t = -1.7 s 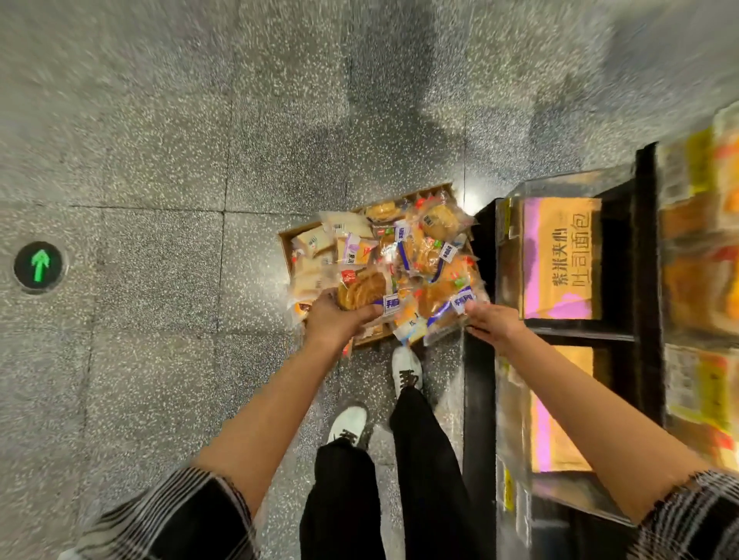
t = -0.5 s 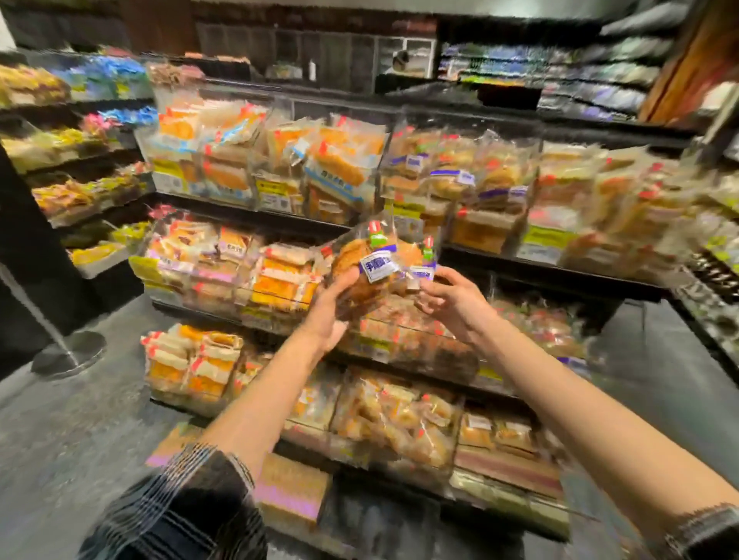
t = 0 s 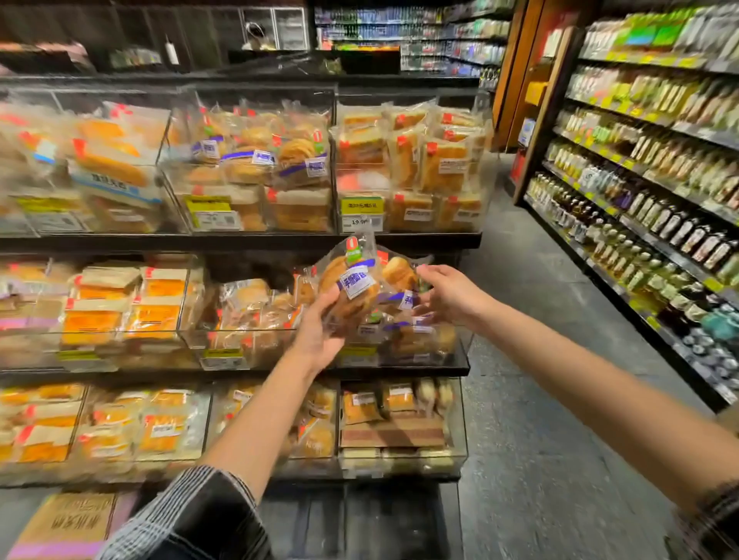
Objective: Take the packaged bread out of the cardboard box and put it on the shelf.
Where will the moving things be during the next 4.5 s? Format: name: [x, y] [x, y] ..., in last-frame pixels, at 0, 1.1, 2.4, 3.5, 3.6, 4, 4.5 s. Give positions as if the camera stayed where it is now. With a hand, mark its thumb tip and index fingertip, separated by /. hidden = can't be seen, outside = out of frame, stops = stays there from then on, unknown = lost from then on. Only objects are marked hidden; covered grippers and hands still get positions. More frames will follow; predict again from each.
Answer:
round bread packet with blue stripe: [350, 283] [378, 276] [359, 291] stops
round bread packet with blue stripe: [398, 285] [442, 278] [430, 272] [441, 288] [440, 296] [443, 309] [436, 308]
left hand: [349, 290]/[357, 284] [389, 288]/[379, 288] [426, 297]/[422, 265] [389, 312]/[378, 283] [389, 312]/[378, 283] [389, 311]/[379, 281] [376, 301]/[370, 280]
right hand: [414, 267]/[411, 276] [460, 282]/[457, 264] [419, 275]/[434, 266] [447, 304]/[450, 273] [447, 308]/[454, 290] [449, 318]/[455, 304] [431, 304]/[445, 277]

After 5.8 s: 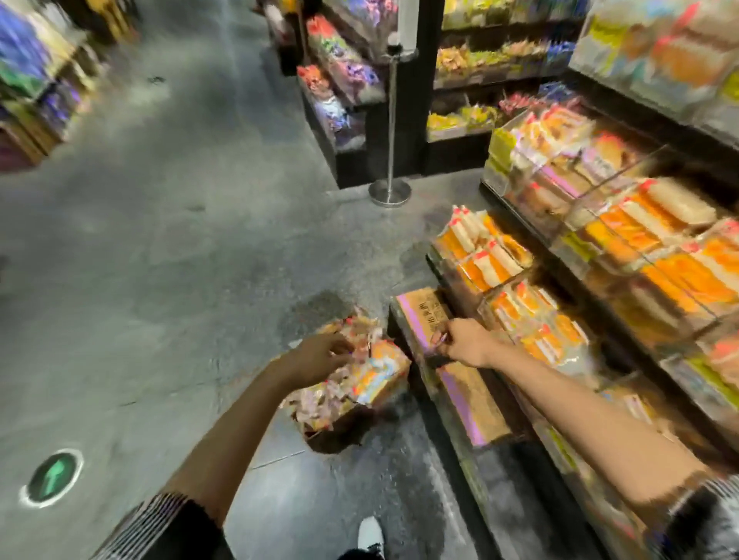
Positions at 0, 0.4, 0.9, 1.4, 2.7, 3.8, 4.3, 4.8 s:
round bread packet with blue stripe: hidden hidden [334, 330] [334, 340] [324, 361] [499, 266] outside outside
round bread packet with blue stripe: hidden hidden [360, 331] [360, 331] [368, 342] [576, 285] outside outside
left hand: [351, 358]/[353, 352] [295, 350]/[299, 347] [300, 336]/[303, 333] [297, 357]/[300, 352] [324, 362]/[314, 364] [477, 271]/[491, 269] outside outside
right hand: [442, 349]/[434, 347] [376, 336]/[381, 334] [351, 341]/[355, 339] [339, 343]/[346, 346] [357, 343]/[367, 345] [600, 279]/[580, 295] outside outside

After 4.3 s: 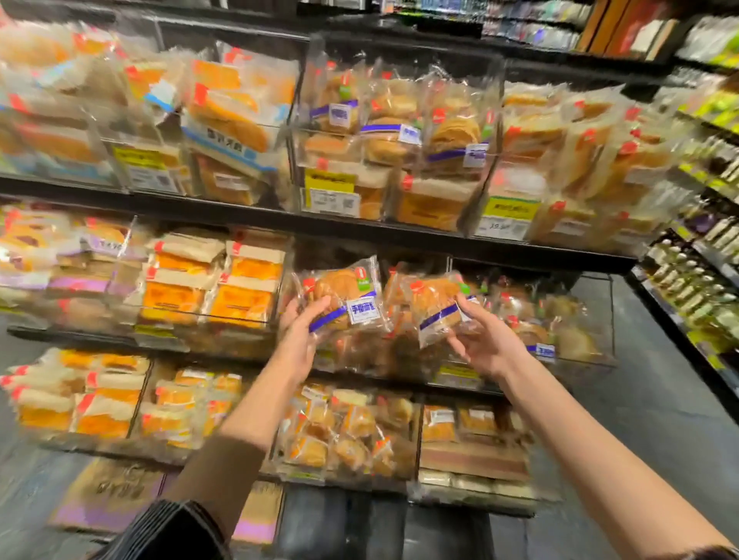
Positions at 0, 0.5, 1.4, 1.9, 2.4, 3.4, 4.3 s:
round bread packet with blue stripe: [342, 299] [426, 270] [428, 270] [496, 283] [548, 292] [547, 282] hidden
round bread packet with blue stripe: [439, 305] [496, 286] [468, 284] [475, 282] [482, 279] [482, 279] hidden
left hand: [327, 303]/[321, 292] [412, 270]/[399, 265] [412, 277]/[408, 270] [496, 286]/[468, 272] [455, 325]/[466, 278] [452, 324]/[466, 289] outside
right hand: [453, 302]/[449, 310] [506, 280]/[505, 289] [465, 292]/[470, 269] [491, 298]/[501, 290] [546, 295]/[551, 301] [507, 298]/[506, 288] [115, 505]/[120, 504]

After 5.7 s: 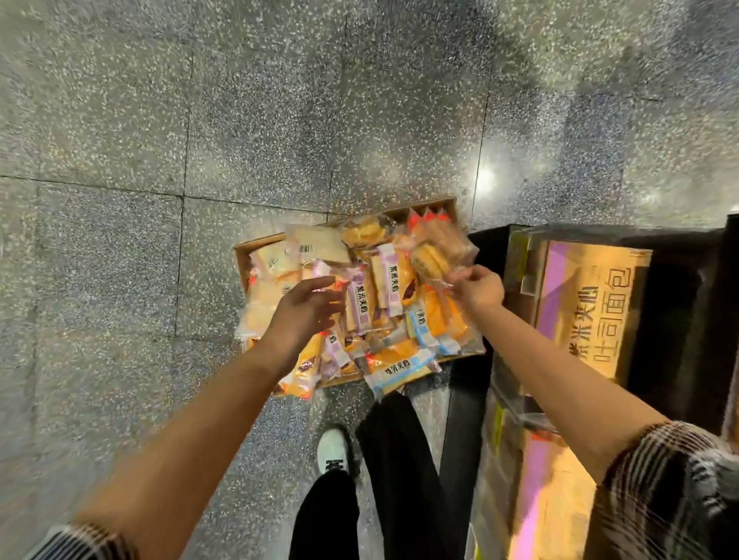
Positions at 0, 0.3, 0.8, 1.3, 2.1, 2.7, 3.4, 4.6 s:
round bread packet with blue stripe: [432, 262] [376, 317] [294, 333] [292, 324] outside hidden hidden hidden
left hand: [330, 296]/[337, 284] [353, 290]/[351, 302] [294, 338]/[267, 320] [296, 328]/[273, 314] outside unknown
right hand: [453, 282]/[457, 283] [414, 328]/[420, 326] [385, 272]/[394, 259] [366, 240]/[364, 241] unknown

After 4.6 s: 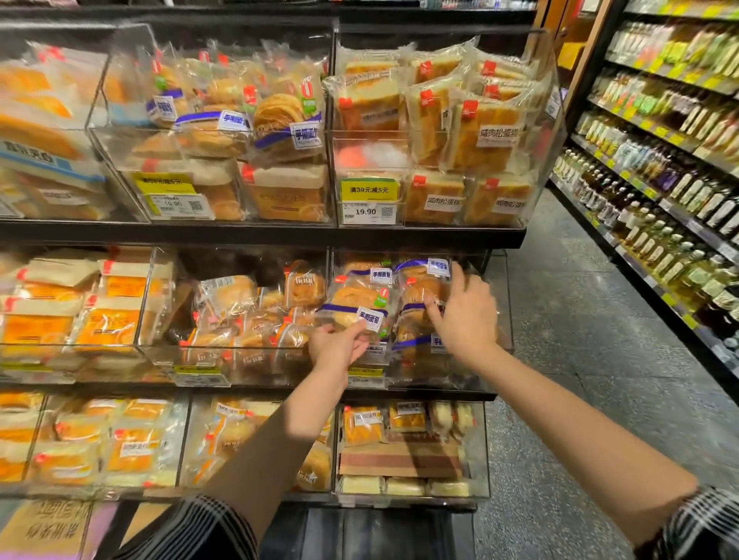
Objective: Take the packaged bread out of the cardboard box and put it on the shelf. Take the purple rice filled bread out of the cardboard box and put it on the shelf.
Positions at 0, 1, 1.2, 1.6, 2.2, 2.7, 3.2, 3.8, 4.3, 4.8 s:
round bread packet with blue stripe: [357, 306] [371, 305] [371, 302] [373, 300] [372, 307] [348, 312] hidden hidden hidden hidden
left hand: [369, 323]/[344, 324] [386, 314]/[356, 256] [393, 305]/[382, 267] [394, 305]/[382, 270] [383, 308]/[378, 280] [201, 399]/[212, 385] outside outside outside outside
right hand: [428, 297]/[458, 268] [407, 313]/[416, 275] [402, 305]/[412, 257] [404, 321]/[413, 270] [395, 317]/[404, 269] [227, 333]/[228, 331] outside outside outside outside

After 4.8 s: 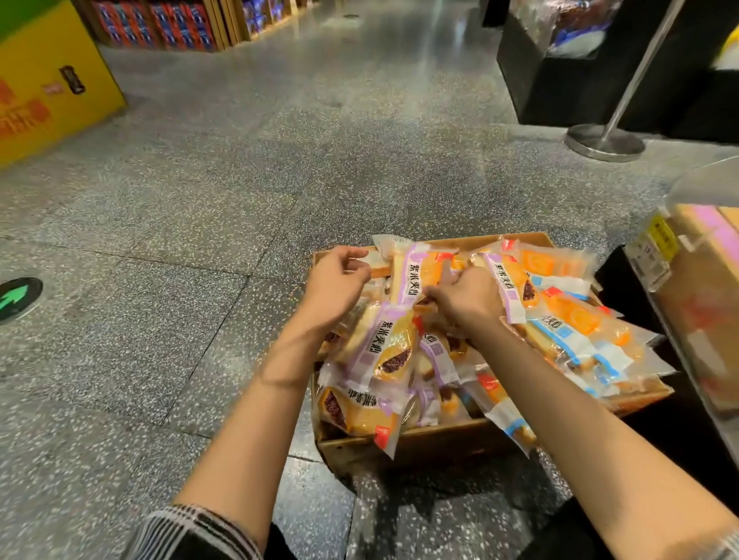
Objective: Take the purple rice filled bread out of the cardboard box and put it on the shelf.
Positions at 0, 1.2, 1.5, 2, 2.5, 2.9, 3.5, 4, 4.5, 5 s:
purple rice sandwich packet: [418, 275] [345, 261] [366, 249] [535, 253] [601, 237] [634, 246] [634, 256] [640, 265] outside [714, 217]
purple rice sandwich packet: [380, 344] [388, 344] [429, 340] [738, 256] outside outside outside outside stops
left hand: [369, 271]/[369, 254] [296, 218]/[315, 241] [315, 220]/[342, 245] [508, 219]/[531, 241] [576, 183]/[576, 221] [616, 190]/[618, 222] [619, 197]/[623, 234] [636, 194]/[621, 231] [601, 216]/[620, 217] [595, 226]/[606, 223]
right hand: [423, 284]/[450, 295] [399, 353]/[424, 356] [445, 335]/[456, 333] outside outside outside outside outside outside [727, 216]/outside

